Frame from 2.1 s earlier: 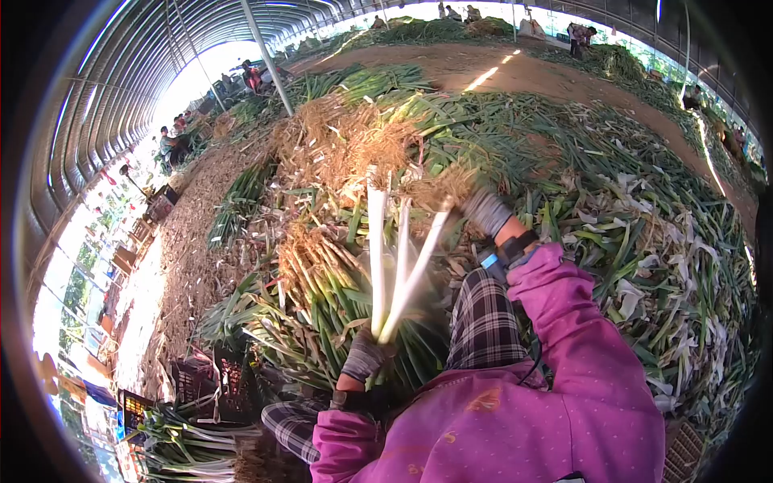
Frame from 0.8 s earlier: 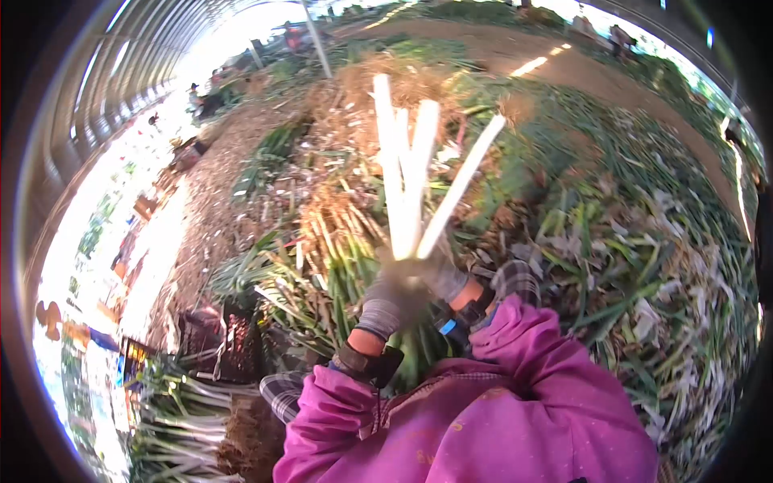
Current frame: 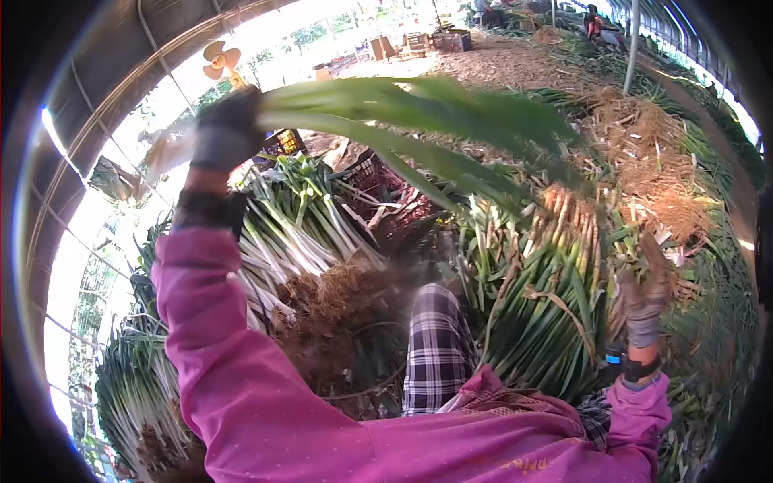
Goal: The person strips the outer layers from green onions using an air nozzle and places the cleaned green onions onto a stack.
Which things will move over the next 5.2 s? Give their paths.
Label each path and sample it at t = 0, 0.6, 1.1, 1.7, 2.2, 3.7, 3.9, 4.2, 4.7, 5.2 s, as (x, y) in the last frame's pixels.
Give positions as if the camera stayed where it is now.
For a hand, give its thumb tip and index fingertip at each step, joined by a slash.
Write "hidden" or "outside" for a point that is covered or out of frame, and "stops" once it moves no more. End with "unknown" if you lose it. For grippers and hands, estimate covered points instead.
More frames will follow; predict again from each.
bunch of green onions: (320, 106) (268, 228) hidden hidden hidden hidden hidden hidden hidden hidden
air nozzle: (506, 278) (506, 278) (539, 256) (527, 252) (586, 265) (610, 315) (619, 320) (640, 297) (634, 263) (641, 247)
dry onion leaf strip: (563, 307) (563, 307) (568, 297) (564, 306) (599, 295) hidden hidden hidden hidden hidden
left hand: (268, 122)/(261, 105) (300, 243)/(284, 241) (519, 292)/(509, 274) (507, 286)/(498, 267) (557, 303)/(554, 287) (572, 349)/(569, 330) (574, 353)/(572, 333) (592, 326)/(589, 308) (593, 291)/(593, 281) (602, 272)/(600, 264)
right hand: (622, 273)/(647, 237) (619, 319)/(627, 306) (580, 319)/(587, 312) (584, 314)/(588, 313) (598, 308)/(602, 304) (578, 315)/(582, 320) (575, 319)/(572, 323) (569, 325)/(575, 326) (567, 330)/(576, 329) (571, 333)/(577, 334)

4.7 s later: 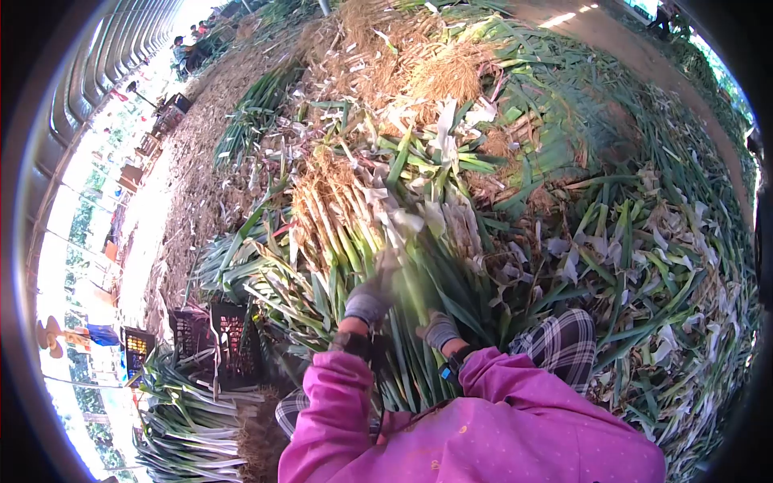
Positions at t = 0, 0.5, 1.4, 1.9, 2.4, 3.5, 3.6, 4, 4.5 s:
bunch of green onions: (417, 296) (425, 291) (415, 271) (400, 280) (406, 274) (429, 287) (441, 289) (474, 278) (401, 279)
air nozzle: (385, 270) (380, 241) (391, 320) (379, 334) (363, 280) (379, 331) (382, 333) (369, 335) (369, 315)
left hand: (393, 296)/(387, 280) (387, 264)/(380, 251) (395, 343)/(379, 316) (382, 361)/(365, 342) (376, 302)/(362, 288) (388, 359)/(374, 332) (391, 369)/(378, 339) (384, 363)/(364, 340) (375, 340)/(363, 323)
right hand: (417, 329)/(430, 311) (425, 325)/(436, 311) (404, 288)/(415, 284) (389, 298)/(403, 292) (396, 302)/(404, 291) (432, 324)/(429, 311) (449, 327)/(440, 314) (469, 290)/(463, 282) (394, 294)/(393, 297)

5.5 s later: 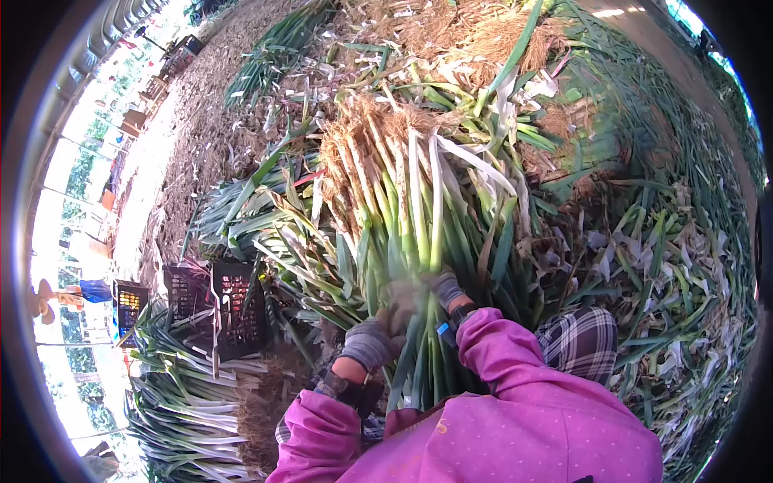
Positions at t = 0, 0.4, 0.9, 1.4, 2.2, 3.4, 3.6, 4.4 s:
bunch of green onions: (430, 260) (421, 258) (417, 253) (433, 258) (482, 257) (454, 212) (449, 216) (446, 228)
air nozzle: (400, 309) (387, 267) (382, 239) (386, 225) (400, 281) (410, 204) (398, 186) (404, 220)
left hand: (402, 337)/(387, 309) (392, 297)/(378, 275) (387, 274)/(375, 250) (394, 255)/(379, 239) (414, 313)/(391, 284) (420, 231)/(402, 212) (408, 207)/(393, 198) (410, 251)/(401, 228)
right hand: (417, 275)/(422, 269) (409, 272)/(407, 270) (406, 282)/(404, 282) (423, 287)/(422, 287) (491, 287)/(481, 283) (447, 224)/(445, 225) (441, 232)/(439, 233) (440, 250)/(442, 250)

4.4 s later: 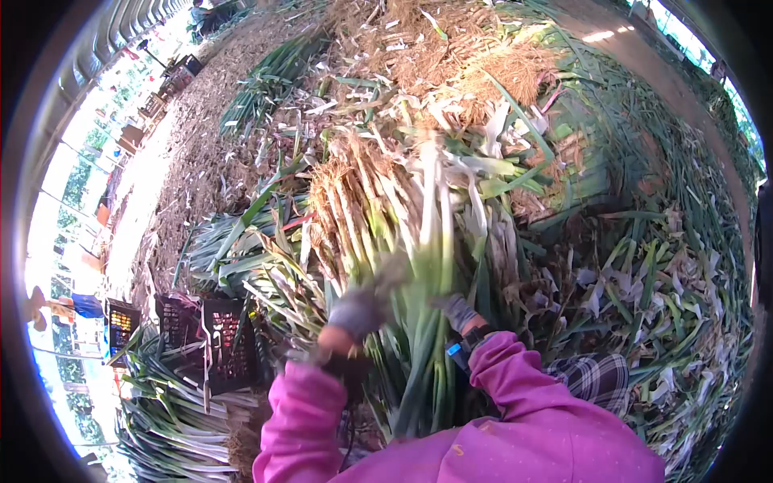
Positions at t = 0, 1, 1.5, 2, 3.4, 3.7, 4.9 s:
bunch of green onions: (432, 275) (465, 303) (418, 279) (405, 277) (452, 332) (471, 357) (528, 473)
air nozzle: (389, 275) (404, 349) (374, 263) (356, 203) hidden hidden hidden
left hand: (394, 307)/(386, 283) (412, 372)/(389, 349) (381, 293)/(368, 270) (358, 223)/(359, 208) (422, 318)/(414, 307) (431, 329)/(435, 326) outside/(544, 452)
right hand: (427, 297)/(428, 296) (464, 316)/(460, 311) (413, 293)/(413, 292) (391, 301)/(397, 295) (454, 386)/(447, 372) (472, 426)/(465, 398) (645, 409)/(658, 345)

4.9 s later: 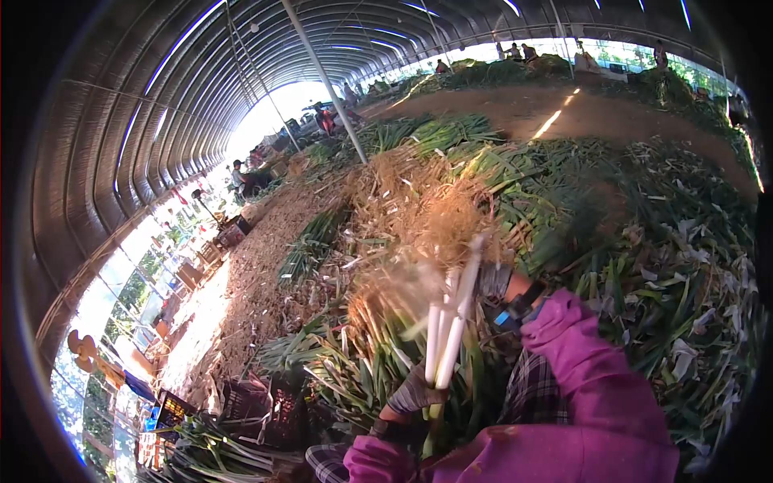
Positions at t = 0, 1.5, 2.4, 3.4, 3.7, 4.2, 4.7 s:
bunch of green onions: (438, 368) (421, 367) (447, 361) (373, 404) (366, 399) (373, 395) (389, 383)
left hand: (449, 395)/(447, 358) (440, 382)/(416, 358) (464, 379)/(439, 357) (376, 407)/(369, 387) (373, 405)/(366, 380) (380, 402)/(378, 391) (403, 390)/(400, 375)
right hand: (457, 293)/(449, 270) (556, 230)/(562, 211) (442, 345)/(439, 324) (443, 187)/(442, 182) (445, 226)/(438, 215) (457, 267)/(461, 261) (381, 388)/(374, 366)

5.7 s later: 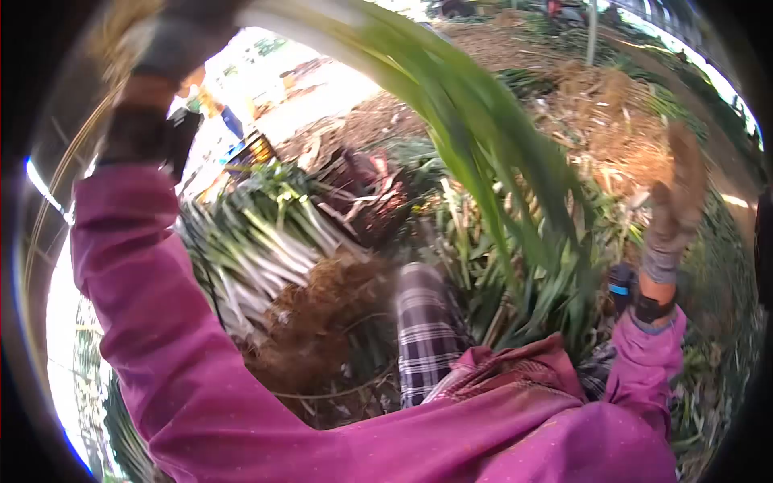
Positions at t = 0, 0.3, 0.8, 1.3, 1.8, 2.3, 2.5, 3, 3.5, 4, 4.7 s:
bunch of green onions: (393, 60) (170, 107) (244, 259) hidden hidden hidden hidden hidden hidden hidden hidden
air nozzle: hidden hidden (503, 293) (503, 293) (545, 284) (553, 231) (555, 222) (556, 220) (570, 208) (561, 210) (530, 179)
handful of onion peelings: hidden hidden hidden hidden (603, 268) (603, 268) (602, 259) (675, 326) hidden hidden hidden
left hand: (249, 12)/outside (152, 190)/(142, 192) (278, 275)/(269, 277) (483, 270)/(479, 251) (519, 323)/(517, 318) (549, 265)/(547, 248) (553, 255)/(549, 239) (553, 252)/(550, 231) (565, 244)/(560, 221) (559, 242)/(552, 220) (531, 209)/(528, 197)
right hand: (640, 174)/(670, 123) (601, 193)/(616, 168) (616, 271)/(622, 259) (597, 268)/(606, 260) (546, 289)/(537, 291) (601, 258)/(615, 262) (590, 265)/(619, 271) (692, 297)/(703, 284) (592, 263)/(592, 262) (582, 279)/(582, 277) (731, 370)/(733, 371)

